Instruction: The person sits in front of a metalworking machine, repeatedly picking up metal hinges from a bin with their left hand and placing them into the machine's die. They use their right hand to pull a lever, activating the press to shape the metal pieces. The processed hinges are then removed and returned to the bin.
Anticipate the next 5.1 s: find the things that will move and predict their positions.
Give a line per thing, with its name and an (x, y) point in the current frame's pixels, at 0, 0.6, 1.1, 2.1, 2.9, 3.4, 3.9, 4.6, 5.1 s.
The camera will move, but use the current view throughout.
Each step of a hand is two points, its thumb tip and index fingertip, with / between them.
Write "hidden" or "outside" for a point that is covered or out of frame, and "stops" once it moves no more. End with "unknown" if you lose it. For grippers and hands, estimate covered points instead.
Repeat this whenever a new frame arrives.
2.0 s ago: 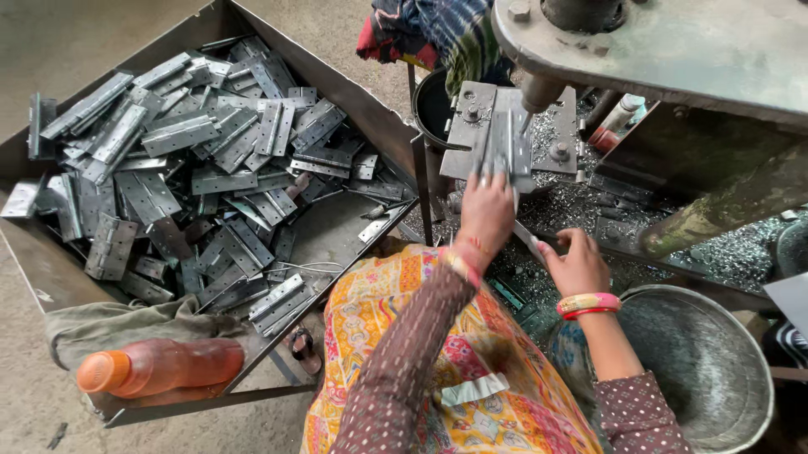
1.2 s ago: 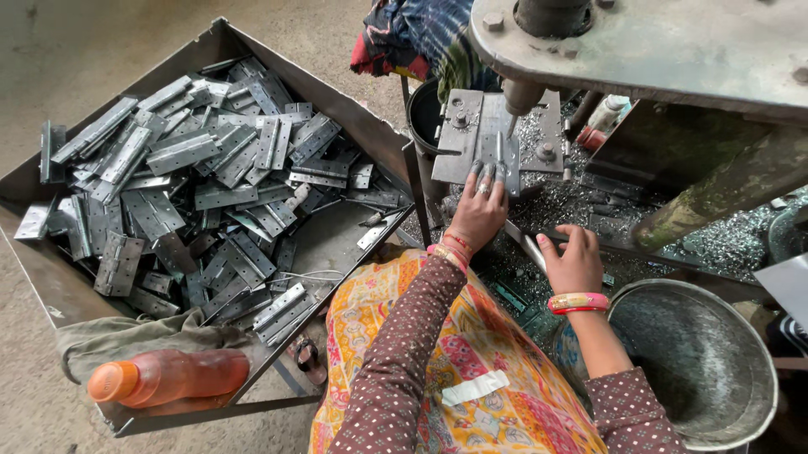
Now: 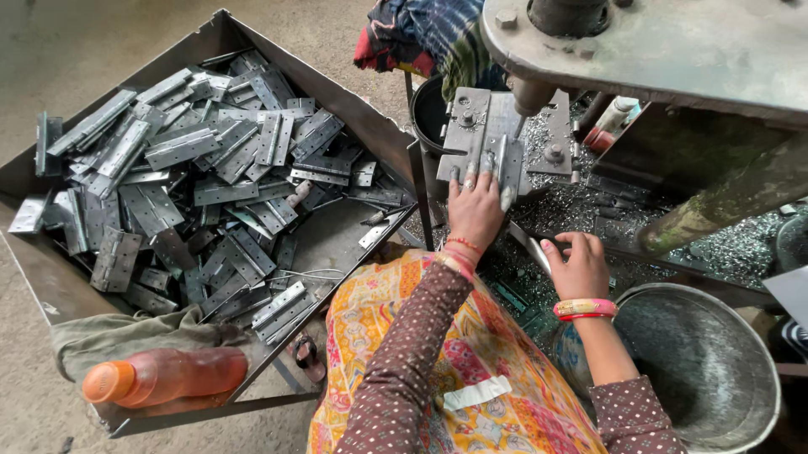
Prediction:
steel butt hinge: (501, 164) (497, 157) (498, 138) (503, 120) (496, 115) (497, 121) (494, 122) (502, 111) (502, 111)
metal press lever: (528, 243) (523, 253) (522, 258) (521, 246) (518, 249) (515, 267) (517, 249) (520, 245) (535, 237)
left hand: (494, 195)/(491, 181) (489, 184)/(485, 169) (495, 166)/(491, 151) (496, 160)/(495, 153) (492, 151)/(491, 152) (490, 151)/(489, 152) (489, 159)/(487, 156) (475, 173)/(477, 147) (394, 273)/(380, 254)
right hand: (545, 244)/(561, 242) (521, 291)/(548, 273) (521, 286)/(544, 273) (521, 285)/(548, 277) (518, 288)/(543, 283) (515, 292)/(534, 290) (517, 281)/(540, 272) (524, 278)/(548, 269) (538, 273)/(564, 263)

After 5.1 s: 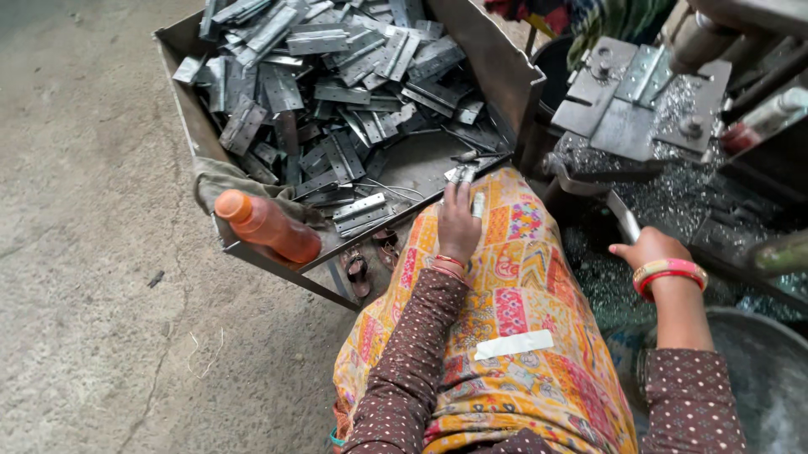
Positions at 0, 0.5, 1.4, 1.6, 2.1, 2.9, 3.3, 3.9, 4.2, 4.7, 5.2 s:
steel butt hinge: (376, 124) (376, 124) (361, 108) (388, 105) (612, 111) (610, 119) (614, 98) (615, 104) (619, 88) stops
metal press lever: (622, 214) (627, 220) (627, 223) (628, 224) (607, 219) (593, 239) (597, 234) (591, 241) (602, 213) (601, 217) (596, 223)
left hand: (474, 203)/(467, 180) (453, 199)/(441, 172) (379, 130)/(377, 113) (396, 137)/(400, 116) (610, 161)/(622, 138) (596, 152)/(593, 140) (602, 128)/(601, 118) (593, 138)/(596, 131) (599, 130)/(601, 124) (599, 123)/(603, 117) (600, 118)/(604, 111)
right hand: (614, 250)/(644, 249) (616, 254)/(647, 257) (616, 256)/(649, 265) (613, 251)/(645, 258) (596, 251)/(626, 257) (578, 268)/(606, 272) (587, 253)/(612, 258) (581, 266)/(601, 272) (592, 254)/(622, 259) (592, 253)/(622, 255) (592, 245)/(616, 255)

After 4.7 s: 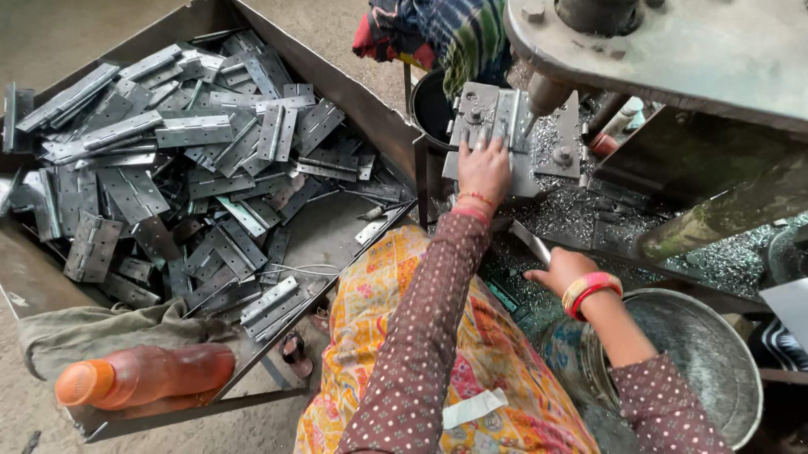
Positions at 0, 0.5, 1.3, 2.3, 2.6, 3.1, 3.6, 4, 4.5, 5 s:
steel butt hinge: (513, 120) (509, 120) (528, 149) (510, 153) (509, 154) (511, 138) (514, 127) (513, 116) (516, 103) (516, 103)
metal press lever: (529, 241) (526, 249) (538, 253) (527, 253) (526, 243) (531, 234) (529, 236) (527, 251) (530, 257) (555, 247)
left hand: (501, 159)/(503, 150) (501, 155)/(503, 145) (536, 167)/(531, 163) (509, 185)/(504, 170) (503, 185)/(499, 170) (505, 168)/(501, 155) (508, 163)/(505, 154) (506, 173)/(505, 163) (510, 157)/(510, 151) (303, 208)/(293, 191)
right hand: (531, 280)/(558, 273) (529, 274)/(553, 276) (567, 245)/(586, 243) (524, 281)/(549, 272) (525, 278)/(550, 270) (529, 274)/(555, 272) (528, 270)/(556, 265) (524, 281)/(546, 281) (529, 290)/(548, 291) (551, 277)/(577, 285)

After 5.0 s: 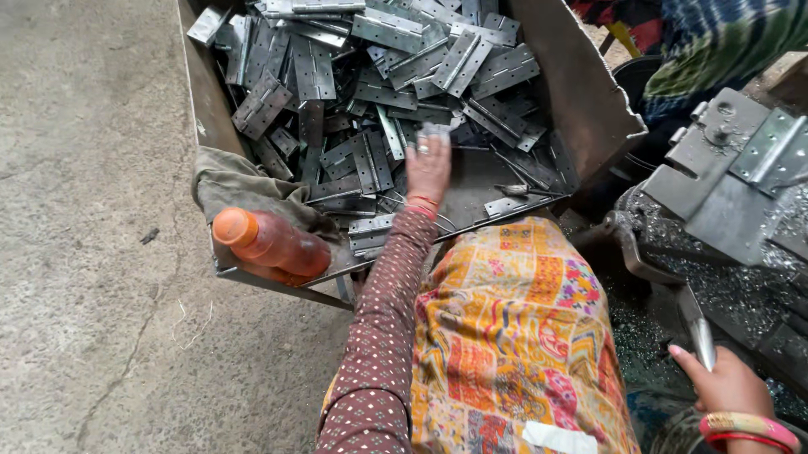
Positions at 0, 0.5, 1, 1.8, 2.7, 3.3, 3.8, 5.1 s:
steel butt hinge: (398, 130) (420, 121) (740, 209) (745, 202) (737, 216) (735, 208) (755, 192) (760, 200)
metal press lever: (694, 320) (689, 313) (681, 313) (675, 306) (672, 305) (672, 300) (663, 313) (695, 305)
left hand: (443, 153)/(442, 132) (448, 141)/(452, 122) (689, 258)/(721, 247) (683, 243)/(720, 227) (693, 245)/(696, 223) (692, 232)/(695, 211) (703, 219)/(705, 205) (692, 248)/(692, 229)
right hand: (673, 348)/(696, 371) (667, 342)/(692, 363) (661, 338)/(688, 353) (656, 333)/(686, 350) (653, 334)/(686, 349) (658, 332)/(685, 351) (642, 340)/(676, 352) (726, 309)/(755, 319)

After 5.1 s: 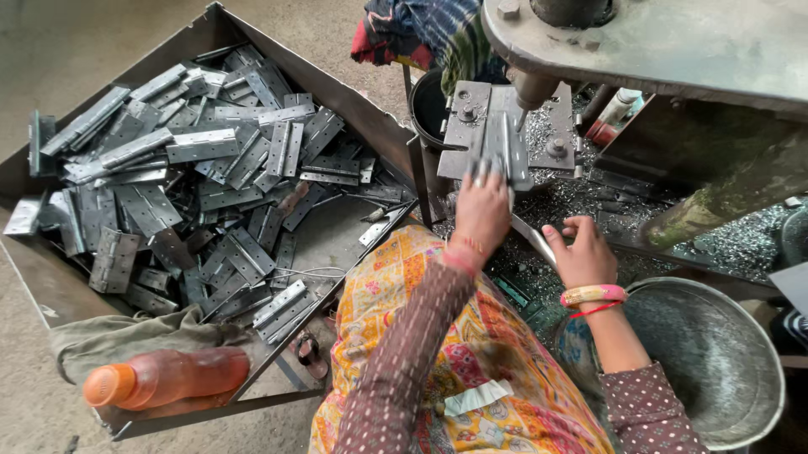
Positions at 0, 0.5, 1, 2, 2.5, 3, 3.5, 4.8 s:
steel butt hinge: (508, 148) (509, 162) (502, 163) (501, 140) (506, 119) (503, 108) (511, 98) (511, 98)
steel butt hinge: (247, 255) (247, 255) (247, 255) (247, 255) (247, 255) (247, 255) (247, 255) (467, 152)
metal press lever: (532, 237) (531, 244) (534, 242) (525, 261) (527, 246) (526, 238) (553, 242) (532, 245)
left hand: (504, 198)/(499, 184) (515, 189)/(517, 179) (509, 185)/(494, 160) (497, 163)/(494, 146) (504, 150)/(500, 137) (495, 149)/(494, 140) (443, 195)/(445, 172) (470, 183)/(474, 157)
right hand: (547, 230)/(572, 226) (550, 232)/(577, 226) (552, 233)/(569, 233) (525, 287)/(546, 281) (525, 279)/(548, 276) (526, 276)/(553, 272) (546, 269)/(575, 280) (531, 274)/(558, 276)

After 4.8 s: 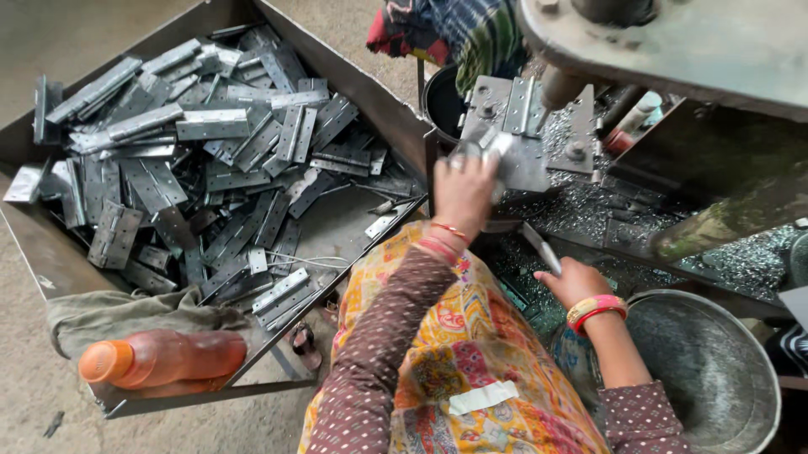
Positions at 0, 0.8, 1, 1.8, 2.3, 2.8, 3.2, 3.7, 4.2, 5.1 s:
steel butt hinge: (486, 146) (525, 152) (526, 152) (525, 136) (528, 126) (531, 112) (529, 110) (530, 187) (504, 159) (523, 145)
left hand: (485, 179)/(491, 152) (514, 174)/(512, 159) (516, 172)/(515, 157) (519, 165)/(514, 148) (522, 156)/(518, 146) (522, 149)/(518, 136) (518, 146)/(517, 137) (526, 211)/(528, 197) (528, 174)/(529, 157) (517, 174)/(515, 162)
right hand: (536, 274)/(563, 278) (532, 281)/(557, 284) (535, 277)/(562, 273) (538, 268)/(565, 268) (537, 275)/(568, 277) (539, 276)/(566, 276) (530, 286)/(554, 290) (572, 233)/(594, 228) (570, 238)/(587, 235) (529, 280)/(553, 260)

